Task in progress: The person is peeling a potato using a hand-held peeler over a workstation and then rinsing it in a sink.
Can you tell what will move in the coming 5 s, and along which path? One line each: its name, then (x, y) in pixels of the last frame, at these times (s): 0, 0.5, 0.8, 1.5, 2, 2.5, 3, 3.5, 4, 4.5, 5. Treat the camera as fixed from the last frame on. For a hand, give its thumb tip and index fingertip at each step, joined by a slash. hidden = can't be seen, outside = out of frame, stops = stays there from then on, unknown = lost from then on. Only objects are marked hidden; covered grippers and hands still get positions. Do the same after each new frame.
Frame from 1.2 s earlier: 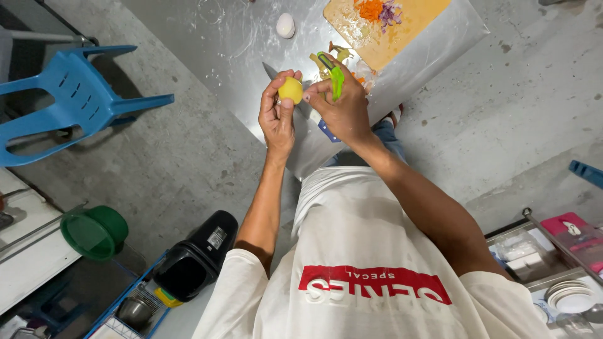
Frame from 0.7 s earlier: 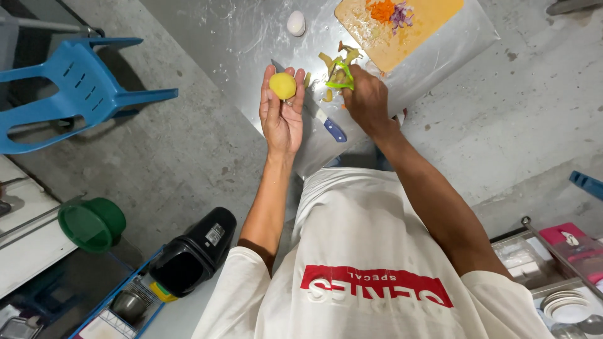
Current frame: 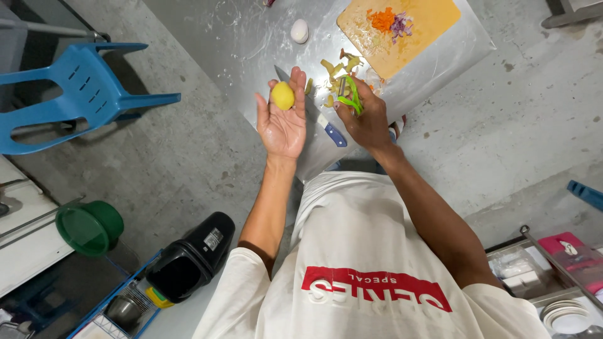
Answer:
peeled yellow potato: (283, 95) (279, 108) (287, 114) (296, 108) (301, 111) (294, 111) (293, 114) (300, 116) (301, 114) (297, 118) (286, 114)
green vegetable peeler: (350, 94) (350, 100) (330, 111) (319, 115) (314, 115) (338, 102) (312, 119) (311, 121) (311, 123) (336, 98) (337, 79)
left hand: (264, 95)/(274, 80) (262, 100)/(271, 95) (272, 96)/(280, 93) (280, 98)/(291, 96) (292, 102)/(287, 95) (278, 100)/(272, 92) (279, 98)/(274, 88) (287, 100)/(277, 91) (287, 102)/(278, 91) (283, 103)/(271, 94) (271, 94)/(272, 86)
right hand: (338, 103)/(346, 77) (338, 114)/(352, 77) (318, 126)/(329, 82) (311, 125)/(318, 81) (309, 128)/(310, 81) (328, 118)/(338, 72) (319, 132)/(313, 91) (318, 125)/(310, 85) (320, 129)/(310, 93) (342, 109)/(338, 78) (352, 89)/(348, 71)

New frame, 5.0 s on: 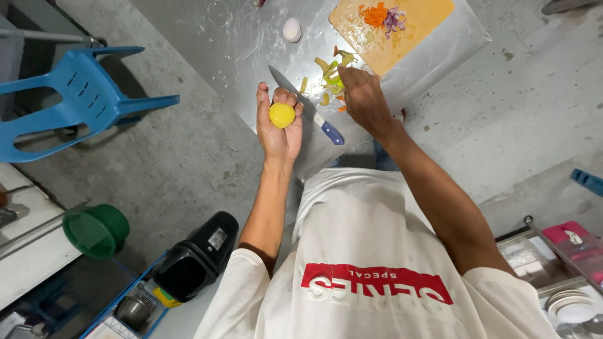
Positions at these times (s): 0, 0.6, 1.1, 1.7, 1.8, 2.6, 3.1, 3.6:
peeled yellow potato: (282, 115) (285, 116) (300, 116) (355, 139) (382, 141) (469, 59) (454, 57) (445, 52)
left hand: (266, 96)/(266, 88) (272, 97)/(268, 87) (300, 102)/(298, 99) (352, 118)/(357, 119) (385, 119)/(389, 121) (480, 55)/(476, 55) (465, 49)/(459, 46) (456, 43)/(450, 41)
right hand: (347, 88)/(342, 69) (329, 103)/(327, 97) (335, 113)/(333, 106) (396, 133)/(398, 121) (436, 131)/(434, 121) (457, 49)/(457, 48) (431, 25)/(429, 23) (419, 23)/(419, 25)

